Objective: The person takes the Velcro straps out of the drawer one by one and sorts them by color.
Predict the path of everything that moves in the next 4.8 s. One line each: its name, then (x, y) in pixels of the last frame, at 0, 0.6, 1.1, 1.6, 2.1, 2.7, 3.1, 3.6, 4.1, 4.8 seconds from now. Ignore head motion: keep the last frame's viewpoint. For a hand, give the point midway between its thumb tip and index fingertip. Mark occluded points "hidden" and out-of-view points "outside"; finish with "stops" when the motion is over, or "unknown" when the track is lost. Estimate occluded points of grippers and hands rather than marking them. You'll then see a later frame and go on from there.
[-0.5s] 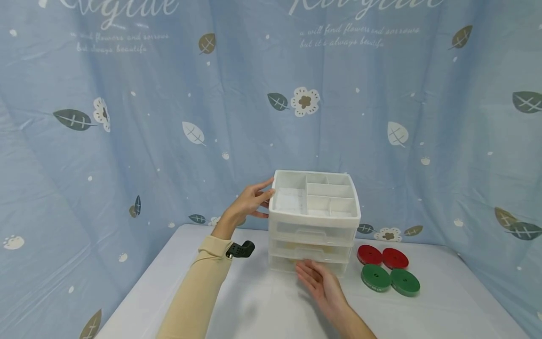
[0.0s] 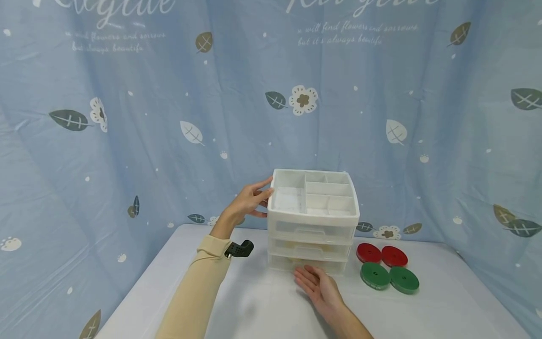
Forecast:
clear plastic drawer: (307, 265) (308, 266) (308, 266) (307, 271) (307, 285) (308, 291) stops
yellow Velcro strap roll: (320, 252) (320, 252) (320, 252) (320, 252) (320, 252) (320, 252) (320, 252) (320, 252) (327, 281) (327, 281)
right hand: (309, 270) (310, 267) (310, 269) (309, 279) (310, 304) (313, 316) (312, 319) (308, 311) (319, 286) (314, 290)

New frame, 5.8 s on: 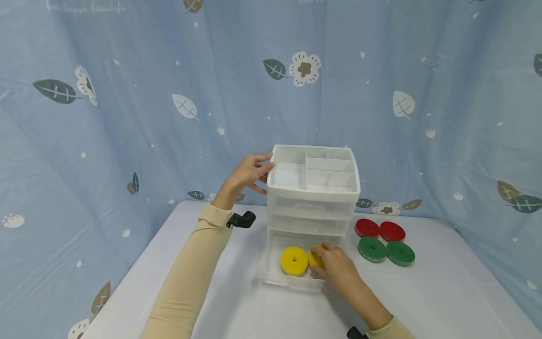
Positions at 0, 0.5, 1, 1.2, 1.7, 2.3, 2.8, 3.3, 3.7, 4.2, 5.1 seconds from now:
yellow Velcro strap roll: (321, 259) (322, 254) (355, 249) (370, 257) (376, 272) stops
right hand: (310, 264) (312, 261) (346, 254) (361, 262) (368, 277) (366, 279) (366, 279) (366, 279) (365, 279) (346, 267) (290, 260)

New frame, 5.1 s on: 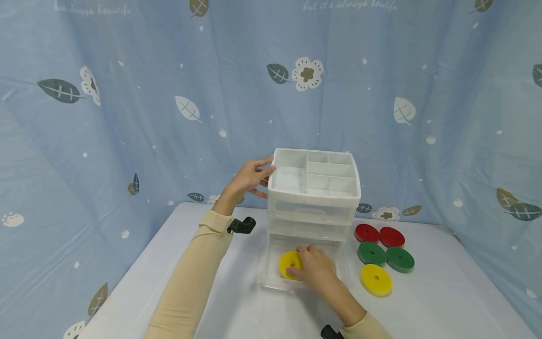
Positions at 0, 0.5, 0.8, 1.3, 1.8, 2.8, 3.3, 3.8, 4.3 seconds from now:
yellow Velcro strap roll: (292, 266) (292, 265) (292, 264) (292, 265) (294, 264) (316, 262) (345, 260) (380, 273) (408, 281)
right hand: (290, 264) (280, 266) (280, 268) (280, 267) (281, 266) (304, 265) (335, 260) (372, 272) (399, 281)

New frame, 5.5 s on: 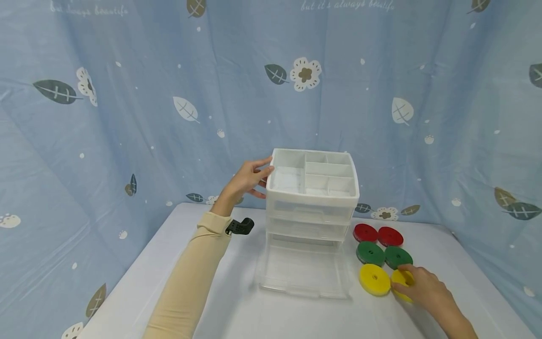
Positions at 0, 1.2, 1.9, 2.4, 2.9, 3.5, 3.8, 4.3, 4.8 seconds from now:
right hand: (397, 285) (371, 272) (316, 284) (296, 303) (296, 301) (300, 294) (298, 292) unknown

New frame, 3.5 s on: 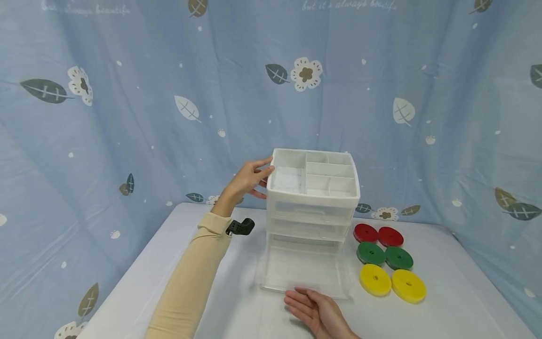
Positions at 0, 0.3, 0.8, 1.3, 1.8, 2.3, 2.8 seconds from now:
clear plastic drawer: (306, 270) (306, 270) (306, 265) (306, 260) (306, 250) (305, 244) (306, 244)

